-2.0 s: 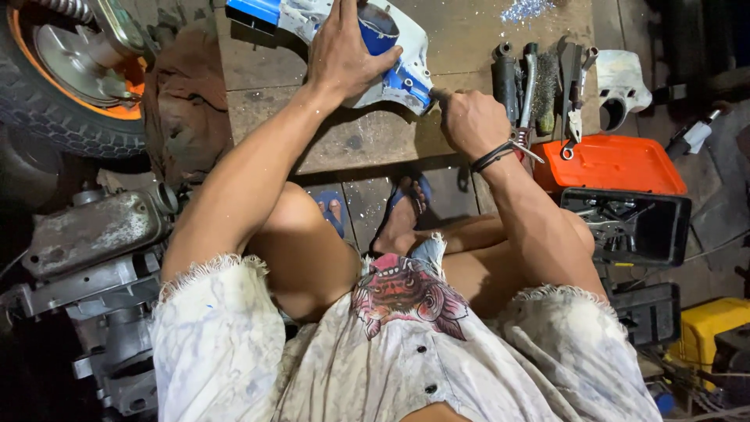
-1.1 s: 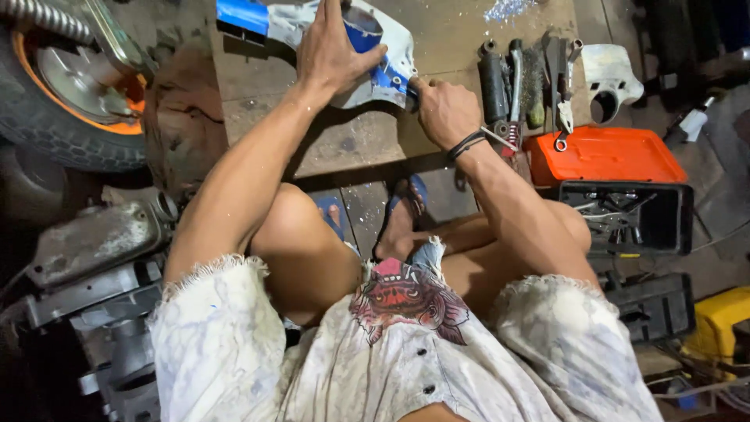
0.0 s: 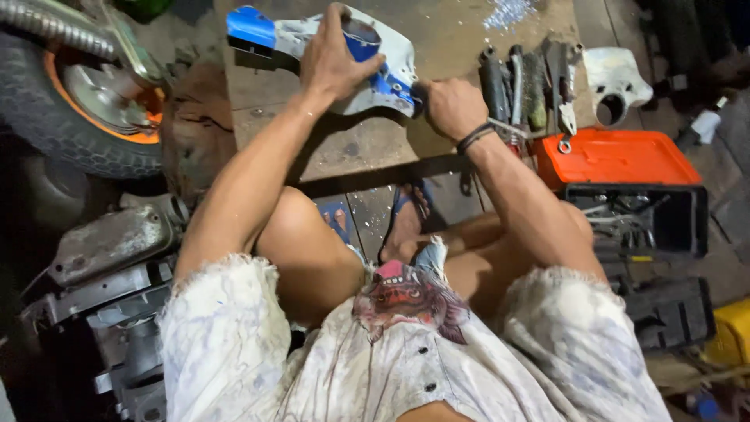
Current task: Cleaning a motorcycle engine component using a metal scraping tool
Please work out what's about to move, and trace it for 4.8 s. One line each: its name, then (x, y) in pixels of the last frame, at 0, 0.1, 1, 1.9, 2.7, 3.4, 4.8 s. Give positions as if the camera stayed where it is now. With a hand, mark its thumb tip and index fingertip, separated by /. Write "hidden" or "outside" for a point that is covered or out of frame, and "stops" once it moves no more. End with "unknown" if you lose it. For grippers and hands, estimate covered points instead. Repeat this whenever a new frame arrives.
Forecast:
long thin metal scraping tool: (477, 114) (480, 108) (504, 76) (491, 104) (484, 105) (473, 111) (479, 119)
right hand: (437, 88)/(423, 90) (441, 90)/(425, 87) (444, 75)/(451, 87) (445, 89)/(450, 98) (433, 94)/(425, 83) (450, 87)/(439, 83) (428, 96)/(435, 94)

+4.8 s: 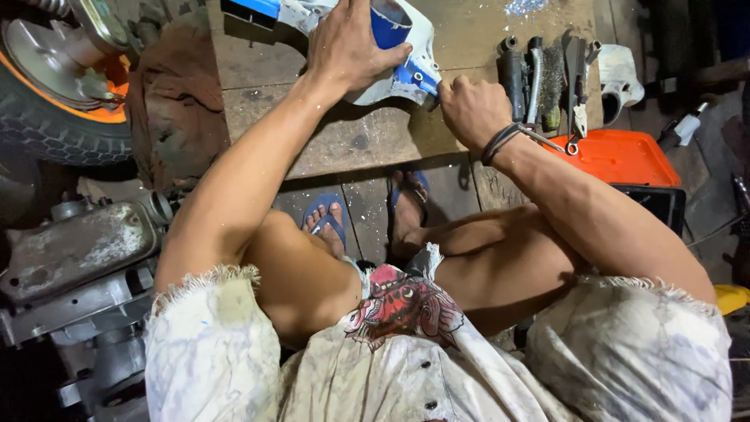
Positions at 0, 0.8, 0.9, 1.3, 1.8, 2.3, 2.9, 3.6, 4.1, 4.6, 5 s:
blue and white metal motorcycle housing: (374, 39) (374, 38) (373, 38) (371, 37) (373, 38) (369, 36) (365, 49) (343, 67) (344, 69) (347, 67) (350, 65)
long thin metal scraping tool: (499, 120) (506, 117) (503, 119) (504, 119) (506, 119) (512, 111) (519, 86) (518, 73) (501, 74) (489, 104) (547, 62)
left hand: (409, 45)/outside (409, 47)/outside (408, 46)/outside (409, 46)/outside (409, 44)/outside (408, 44)/outside (398, 66)/(360, 4) (365, 118)/(344, 42) (365, 117)/(346, 44) (367, 114)/(347, 44) (373, 115)/(354, 42)
right hand: (447, 90)/(453, 87) (458, 86)/(462, 91) (457, 86)/(458, 85) (459, 89)/(452, 81) (457, 91)/(449, 83) (467, 82)/(467, 85) (474, 65)/(460, 56) (475, 68)/(462, 60) (494, 54)/(470, 29) (482, 74)/(472, 46) (509, 15)/(481, 44)

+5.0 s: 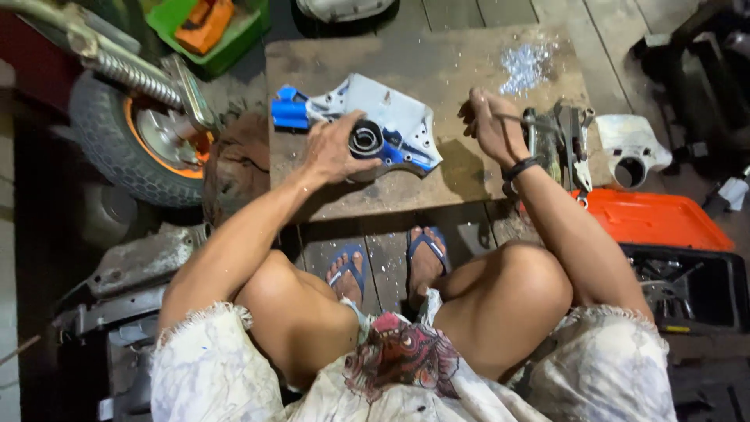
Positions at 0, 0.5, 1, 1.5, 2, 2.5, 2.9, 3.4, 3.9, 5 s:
blue and white metal motorcycle housing: (360, 129) (370, 119) (373, 111) stops
long thin metal scraping tool: (518, 120) (499, 154) (485, 157) (491, 154) (496, 151) (487, 151) (488, 152) (490, 153) (492, 156) (483, 152)
left hand: (379, 166)/(364, 113) (397, 153)/(376, 106) (405, 129)/(375, 69) (400, 111)/(380, 68) (400, 103)/(378, 67) (402, 109)/(381, 75) stops
right hand: (478, 87)/(463, 110) (459, 122)/(462, 117) (449, 124)/(448, 120) (453, 125)/(452, 126) (450, 135)/(454, 136) (442, 135)/(447, 136) (442, 134)/(446, 134) (444, 137)/(449, 137) (448, 139)/(452, 138) (439, 135)/(443, 134)

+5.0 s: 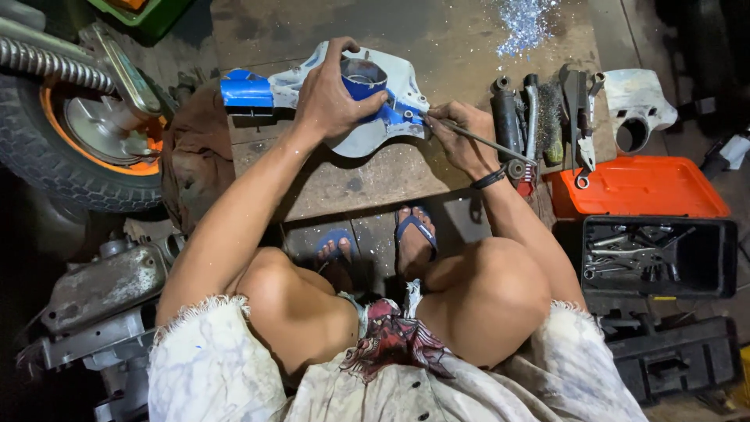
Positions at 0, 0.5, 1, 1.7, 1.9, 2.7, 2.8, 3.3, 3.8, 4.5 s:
right hand: (429, 119)/(433, 118) (427, 115)/(434, 117) (429, 119)/(435, 118) (424, 116)/(430, 116) (424, 117)/(430, 116) (423, 117)/(429, 115) (422, 116)/(427, 114) (421, 117)/(426, 113) (431, 117)/(435, 112) (442, 124)/(449, 127)

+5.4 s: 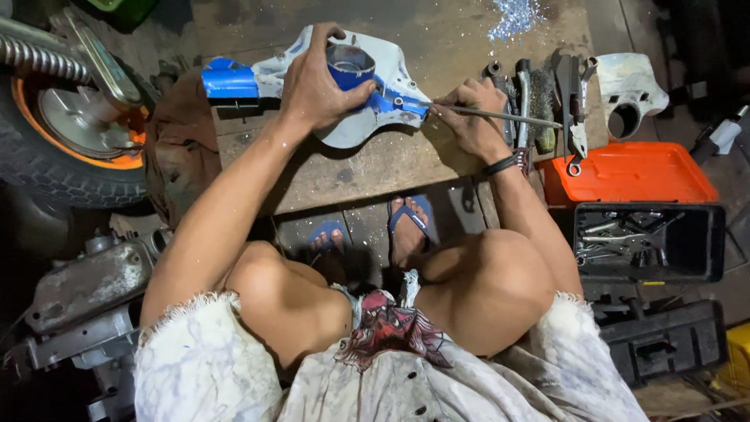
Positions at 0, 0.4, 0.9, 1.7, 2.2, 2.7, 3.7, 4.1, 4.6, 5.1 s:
blue and white metal motorcycle housing: (339, 83) (338, 80) (334, 79) (338, 77) (344, 48) (344, 41) (364, 35) (358, 28) stops
long thin metal scraping tool: (495, 115) (478, 113) (477, 105) (459, 95) (506, 109) (491, 105) (489, 114) (490, 112) (487, 109) (499, 96)
left hand: (372, 83)/(341, 35) (372, 85)/(341, 37) (371, 82)/(340, 33) (371, 111)/(350, 52) (376, 132)/(385, 61) (386, 123)/(396, 60) (395, 123)/(422, 50) (397, 116)/(413, 42) stops
right hand: (428, 106)/(438, 105) (416, 107)/(427, 108) (411, 103)/(425, 107) (476, 70)/(450, 68) (469, 95)/(466, 81) (450, 104)/(441, 92) (444, 107)/(450, 103) (443, 107)/(448, 103) (439, 109)/(447, 100) (451, 97)/(441, 92)

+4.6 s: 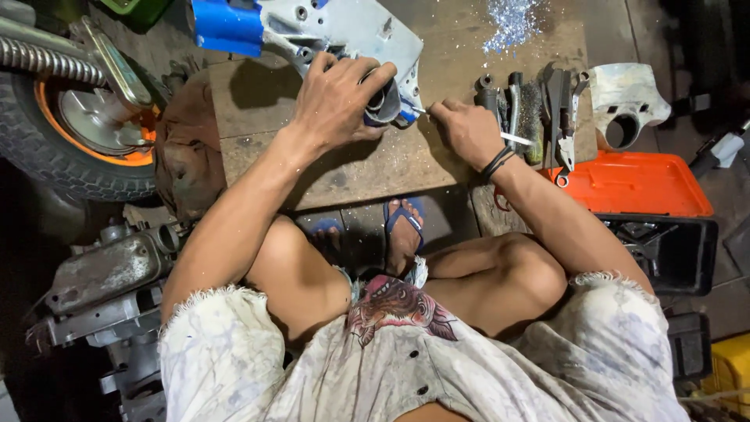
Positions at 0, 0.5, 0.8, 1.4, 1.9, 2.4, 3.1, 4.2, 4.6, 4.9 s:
long thin metal scraping tool: (473, 127) (484, 114) (483, 114) (482, 126) (472, 132) (475, 133) (474, 133) (475, 127) (481, 126) (485, 125)
right hand: (428, 124)/(436, 116) (439, 114)/(430, 108) (438, 111)/(430, 107) (442, 117)/(441, 109) (434, 122)/(441, 117) (437, 123)/(443, 119) (433, 122)/(441, 119) (435, 119)/(443, 115) stops

